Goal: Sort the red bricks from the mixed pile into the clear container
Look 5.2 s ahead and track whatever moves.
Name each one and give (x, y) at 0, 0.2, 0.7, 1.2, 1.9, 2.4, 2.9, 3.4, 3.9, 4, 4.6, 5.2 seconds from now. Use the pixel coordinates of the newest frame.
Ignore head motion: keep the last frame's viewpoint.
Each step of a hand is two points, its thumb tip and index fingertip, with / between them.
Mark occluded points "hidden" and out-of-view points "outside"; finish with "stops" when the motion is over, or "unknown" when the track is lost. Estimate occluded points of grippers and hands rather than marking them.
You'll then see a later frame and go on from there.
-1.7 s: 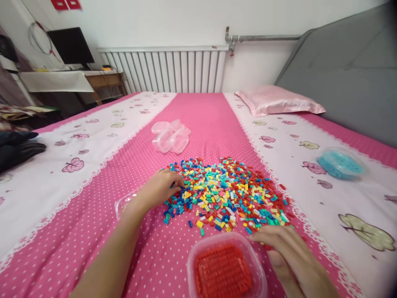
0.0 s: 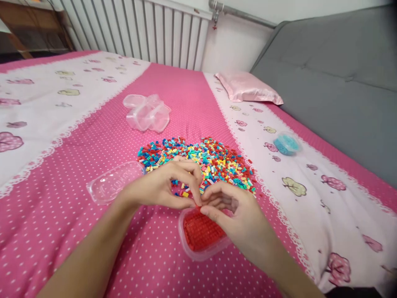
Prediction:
left hand: (200, 206)/(199, 209) (199, 206)/(197, 210) (187, 199)/(188, 198) (181, 219)/(181, 220) (180, 222)/(180, 225) (180, 223)/(181, 224) (179, 223)/(179, 224) (176, 173)/(174, 170) (170, 180)/(171, 180) (171, 178)/(170, 181) (176, 192)/(172, 189) (173, 184)/(172, 185)
right hand: (201, 207)/(201, 201) (199, 210)/(203, 200) (206, 213)/(200, 216) (195, 214)/(191, 221) (201, 216)/(195, 219) (220, 225)/(203, 229) (223, 230)/(203, 230) (257, 186)/(255, 183) (262, 201)/(253, 197) (261, 202)/(252, 198) (250, 209)/(237, 207) (248, 207)/(234, 203)

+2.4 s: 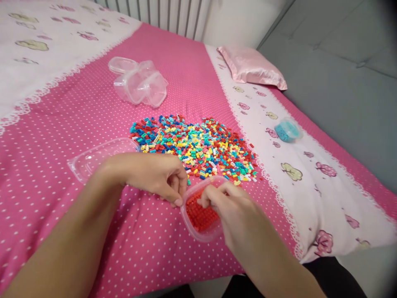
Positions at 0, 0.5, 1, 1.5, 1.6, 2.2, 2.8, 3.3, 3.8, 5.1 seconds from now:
small red brick: hidden hidden hidden hidden hidden hidden hidden (166, 178) (199, 201) hidden
left hand: (180, 204)/(180, 206) (180, 205)/(179, 205) (175, 153)/(171, 149) (167, 160)/(167, 161) (168, 158)/(167, 162) (174, 173)/(170, 170) (172, 164)/(170, 165) (168, 175)/(161, 177) (207, 200)/(193, 205) (205, 234)/(189, 197)
right hand: (223, 207)/(205, 211) (226, 212)/(205, 212) (264, 167)/(261, 164) (269, 183)/(260, 179) (268, 184)/(258, 180) (255, 191)/(241, 189) (254, 189)/(239, 185) (206, 189)/(195, 187) (206, 193)/(200, 200) (204, 203)/(194, 209)

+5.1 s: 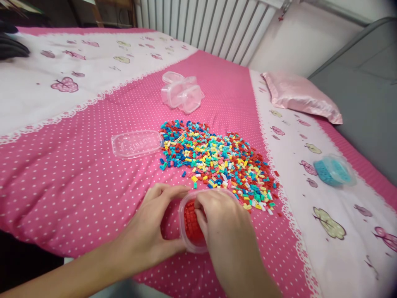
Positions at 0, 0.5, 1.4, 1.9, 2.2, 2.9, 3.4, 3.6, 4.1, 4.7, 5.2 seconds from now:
right hand: (204, 209)/(192, 211) (204, 209)/(194, 213) (203, 210)/(195, 208) (212, 208)/(203, 209) (209, 214)/(198, 210) (206, 212)/(198, 215) (202, 214)/(195, 213) (201, 212)/(195, 215) (205, 214)/(194, 212) (205, 214)/(193, 214) (215, 212)/(207, 218)

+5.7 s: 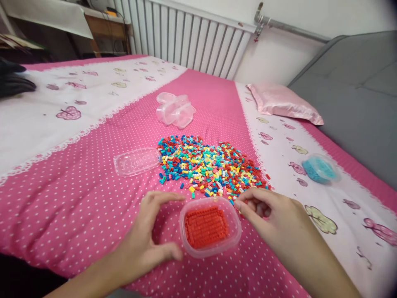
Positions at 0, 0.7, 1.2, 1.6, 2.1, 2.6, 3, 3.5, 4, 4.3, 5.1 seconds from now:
small red brick: hidden hidden hidden hidden (180, 216) (215, 208) (199, 221) hidden hidden hidden hidden
left hand: (181, 239)/(179, 198) (195, 192)/(197, 185) (200, 195)/(197, 192) (197, 185)/(193, 185) (182, 212)/(177, 215) (183, 231)/(184, 206) (200, 254)/(192, 208) (200, 250)/(194, 211) (201, 249)/(197, 207) stops
right hand: (240, 202)/(239, 211) (235, 202)/(232, 208) (259, 201)/(253, 206) (267, 195)/(255, 196) (190, 224)/(173, 213) (221, 214)/(208, 212) (206, 224)/(197, 228) (202, 222)/(194, 231) (201, 227)/(195, 229) (200, 224)/(196, 226) (199, 224)/(197, 223)

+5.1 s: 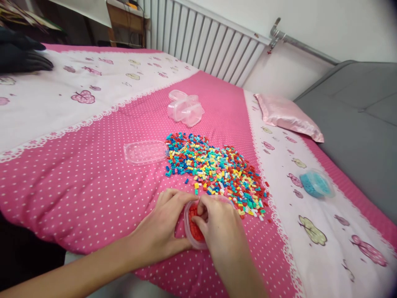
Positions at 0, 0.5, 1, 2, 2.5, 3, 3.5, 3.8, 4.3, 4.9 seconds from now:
small red brick: hidden hidden hidden hidden hidden hidden (202, 195) (203, 202) (204, 206) (192, 211)
left hand: (201, 241)/(203, 199) (201, 240)/(203, 198) (202, 241)/(203, 199) (184, 234)/(193, 196) (168, 157)/(172, 158) (168, 157)/(171, 158) (199, 195)/(202, 191) (203, 200)/(199, 199) (189, 191)/(188, 187) (188, 261)/(195, 187)
right hand: (200, 218)/(198, 217) (200, 217)/(198, 217) (201, 218)/(200, 220) (239, 202)/(228, 205) (238, 197)/(229, 198) (244, 201)/(237, 201) (206, 208)/(201, 199) (209, 202)/(201, 201) (209, 214)/(199, 211) (198, 216)/(194, 214)

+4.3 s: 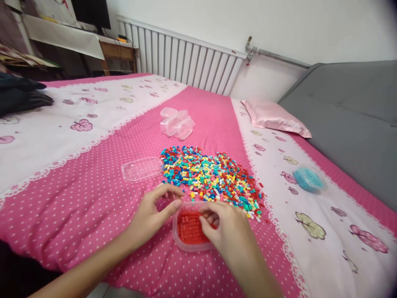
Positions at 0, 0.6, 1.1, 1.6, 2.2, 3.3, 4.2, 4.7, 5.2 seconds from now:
small red brick: (200, 215) (191, 222) (190, 223) (192, 224) (191, 222) hidden hidden hidden hidden
small red brick: hidden hidden hidden hidden hidden hidden (171, 188) (193, 216) (196, 221)
left hand: (184, 202)/(183, 199) (190, 271)/(190, 197) (192, 271)/(193, 201) (192, 268)/(195, 203) (192, 267)/(195, 202) (170, 178)/(175, 177) (166, 188)/(170, 188) (184, 212)/(188, 209) (193, 268)/(192, 198)
right hand: (206, 222)/(196, 220) (198, 226)/(193, 225) (196, 227)/(192, 226) (199, 227)/(191, 225) (200, 228)/(191, 224) (228, 205)/(222, 208) (213, 205)/(202, 203) (200, 218)/(194, 215) (202, 223)/(196, 226)

